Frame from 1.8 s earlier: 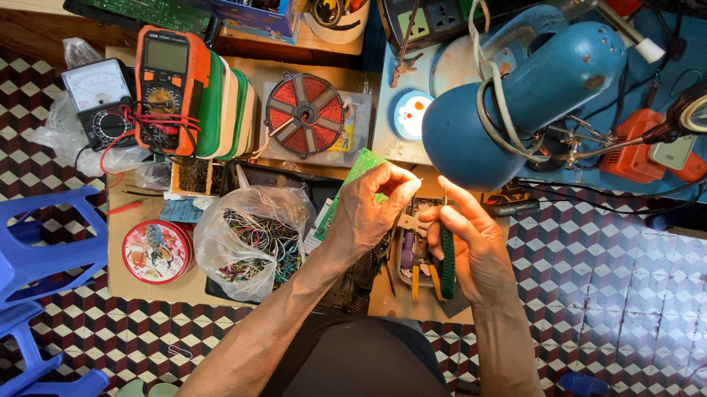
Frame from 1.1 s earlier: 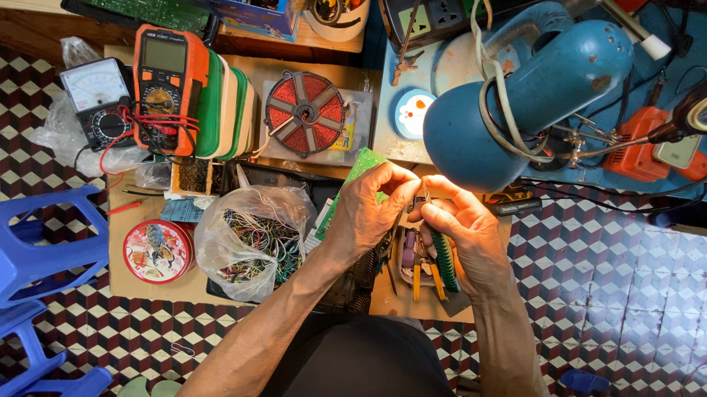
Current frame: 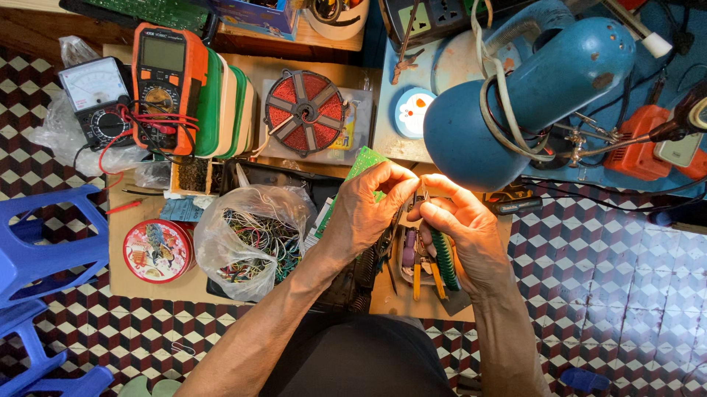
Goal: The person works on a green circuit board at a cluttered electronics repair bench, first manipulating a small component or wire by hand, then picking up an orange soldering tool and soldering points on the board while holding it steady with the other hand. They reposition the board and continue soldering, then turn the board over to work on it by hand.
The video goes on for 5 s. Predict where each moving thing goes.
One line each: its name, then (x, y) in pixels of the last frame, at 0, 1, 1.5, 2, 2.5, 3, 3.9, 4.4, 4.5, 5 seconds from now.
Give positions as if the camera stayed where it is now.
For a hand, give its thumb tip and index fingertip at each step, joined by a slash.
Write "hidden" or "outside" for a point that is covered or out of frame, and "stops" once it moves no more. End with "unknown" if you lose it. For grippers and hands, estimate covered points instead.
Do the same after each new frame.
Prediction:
green-handled cutting pliers: (440, 251) (429, 239) (424, 231) (420, 233) (423, 217) (422, 189) (414, 180) (407, 165) (408, 161) (394, 190)
small thin wire piece: (421, 179) (410, 166) (404, 158) (401, 160) (404, 145) (403, 115) (393, 106) (388, 93) (390, 90) (369, 118)
left hand: (414, 184)/(413, 184) (402, 170)/(400, 171) (397, 162)/(397, 162) (392, 165)/(390, 166) (392, 151)/(391, 151) (395, 117)/(396, 120) (385, 107)/(385, 111) (383, 91)/(379, 92) (378, 96)/(373, 98) (361, 123)/(359, 125)
right hand: (429, 208)/(425, 179) (417, 197)/(413, 169) (413, 187)/(408, 162) (406, 189)/(406, 166) (420, 166)/(415, 142) (412, 139)/(407, 119) (402, 134)/(399, 112) (398, 112)/(395, 95) (401, 111)/(397, 92) (394, 138)/(382, 120)

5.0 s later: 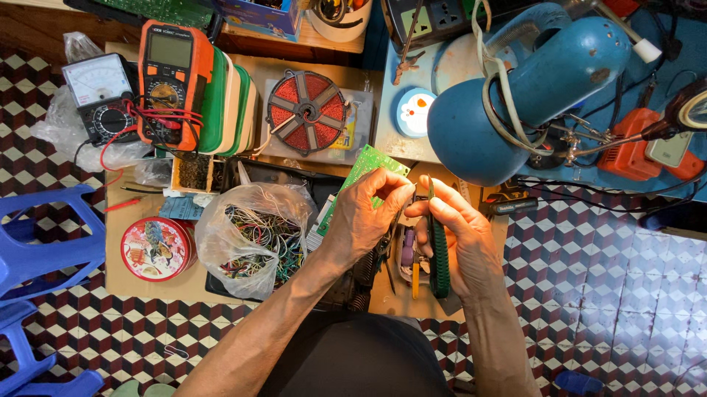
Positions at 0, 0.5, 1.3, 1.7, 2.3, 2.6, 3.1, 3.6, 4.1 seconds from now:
green-handled cutting pliers: (439, 251) (424, 244) (401, 222) (412, 193) (490, 194) (492, 207) (502, 249) (523, 269) (527, 263)
small thin wire piece: (416, 184) (402, 175) (375, 152) (388, 120) (473, 122) (480, 129) (493, 152) (513, 169) (509, 159)
left hand: (410, 190)/(405, 189) (395, 178)/(394, 178) (367, 156)/(369, 156) (391, 126)/(390, 127) (472, 125)/(465, 126) (479, 137)/(476, 131) (478, 163)/(477, 155) (502, 178)/(496, 168) (503, 169)/(493, 164)
right hand: (439, 203)/(425, 181) (411, 202)/(406, 176) (384, 180)/(381, 156) (410, 152)/(403, 129) (489, 148)/(475, 127) (495, 153)/(477, 132) (518, 184)/(483, 158) (539, 204)/(508, 164) (528, 200)/(506, 159)

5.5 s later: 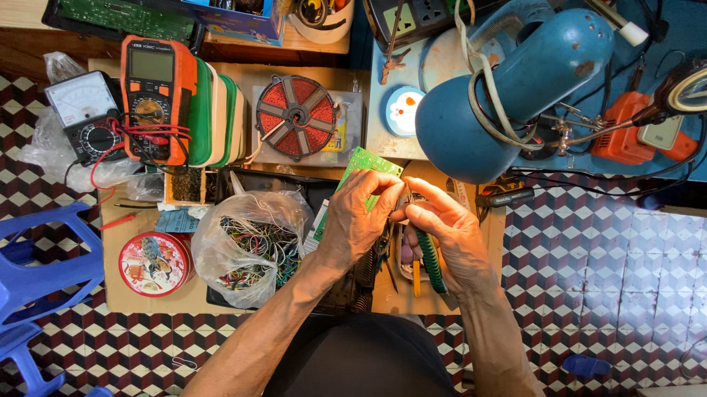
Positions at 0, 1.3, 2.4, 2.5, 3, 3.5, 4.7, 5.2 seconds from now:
green-handled cutting pliers: (428, 251) (455, 281) (426, 249) stops
small thin wire piece: (404, 182) (419, 211) outside outside (375, 388) (340, 377) hidden hidden
left hand: (399, 188)/(394, 185) (413, 217)/(408, 212) outside outside outside/(362, 386) (327, 390)/(337, 379) (646, 342)/(631, 335) outside
right hand: (415, 210)/(409, 177) (459, 243)/(459, 225) outside/(416, 386) outside/(405, 389) outside/(376, 374) (354, 390)/(344, 365) outside outside

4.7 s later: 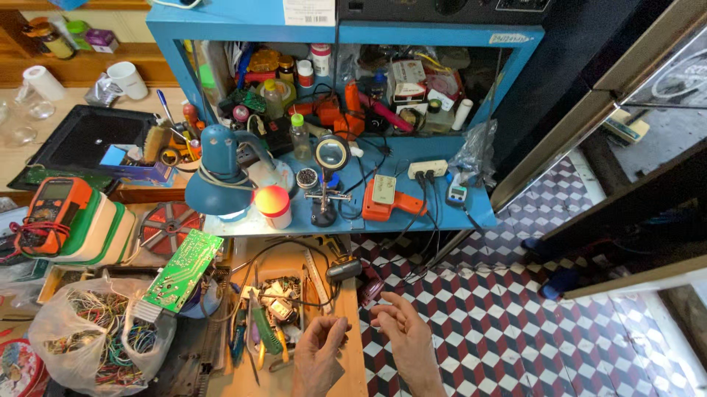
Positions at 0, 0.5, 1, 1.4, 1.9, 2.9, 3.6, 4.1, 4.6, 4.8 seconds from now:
orange soldering gun with wrapped black cord: (320, 110) (320, 110) (320, 110) (320, 110) (320, 110) (321, 103) (351, 78) (411, 109) (461, 182) (470, 227)
orange soldering gun: (350, 117) (350, 117) (350, 117) (350, 117) (361, 113) (369, 124) stops
pink hair curling iron: (384, 112) (384, 112) (381, 100) (375, 100) (368, 102) stops
left hand: (343, 323)/(345, 326) (378, 250)/(377, 252) (391, 196)/(390, 201) (402, 166)/(398, 169) (390, 171)/(389, 174) (374, 199)/(372, 204) (395, 176)/(389, 181) (443, 137)/(438, 136) (458, 137)/(455, 139) (463, 177)/(461, 179)
right hand: (383, 313)/(385, 294) (438, 244)/(432, 236) (416, 98)/(412, 93) (365, 80)/(360, 52) (379, 102)/(383, 91) (309, 95)/(325, 94) (347, 80)/(361, 54) (417, 109)/(418, 75) (490, 196)/(459, 138) (498, 218)/(458, 187)

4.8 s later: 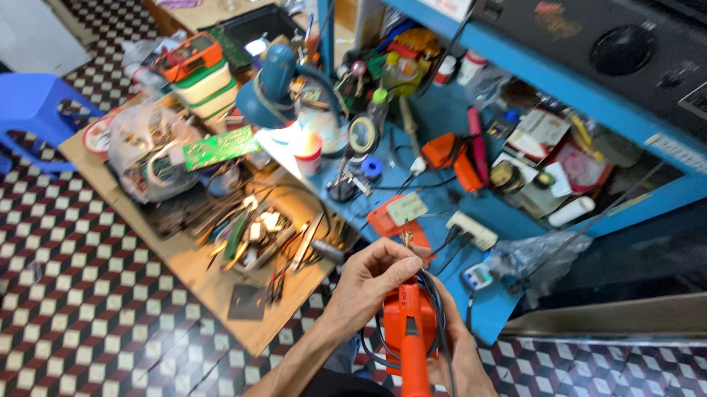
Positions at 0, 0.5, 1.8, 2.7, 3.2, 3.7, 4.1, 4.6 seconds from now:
orange soldering gun with wrapped black cord: (411, 322) (304, 358) (168, 266) (187, 246) (216, 313) (233, 327) (224, 251) (243, 235)
left hand: (413, 261)/(416, 263) (265, 280)/(280, 280) (122, 235)/(133, 238) (125, 209)/(133, 212) (173, 274)/(185, 279) (194, 288)/(203, 295) (177, 222)/(182, 226) (201, 204)/(200, 211)
right hand: (421, 337)/(429, 273) outside/(325, 303) (102, 289)/(102, 233) (212, 355)/(223, 340) (196, 326)/(200, 319) (217, 320)/(227, 312) (254, 302)/(257, 304) (309, 362)/(328, 364)

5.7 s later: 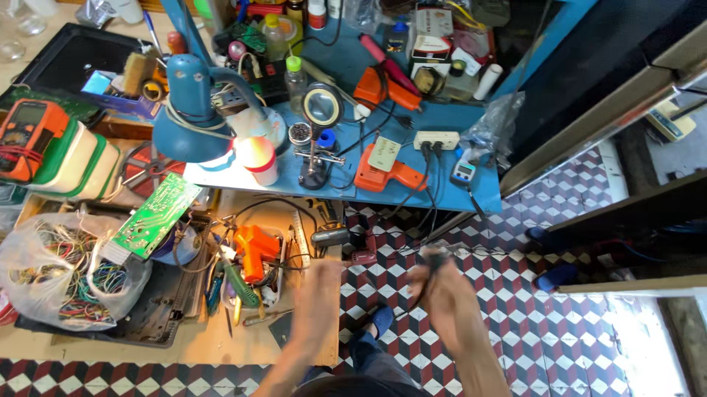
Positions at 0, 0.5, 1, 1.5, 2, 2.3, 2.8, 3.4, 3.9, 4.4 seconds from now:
left hand: (333, 268)/(332, 268) (289, 273)/(293, 278) (304, 317)/(305, 321) (304, 266)/(308, 264) (246, 226)/(238, 227) (399, 200)/(393, 195) (445, 124)/(440, 121) (438, 129)/(435, 127) stops
right hand: (451, 269)/(428, 259) (461, 296)/(450, 290) (308, 297)/(310, 288) (369, 293)/(371, 288) (539, 286)/(534, 279) (489, 274)/(478, 252) (465, 153)/(474, 145) (449, 154)/(455, 152) (448, 145)/(451, 145) (446, 142)/(450, 142)

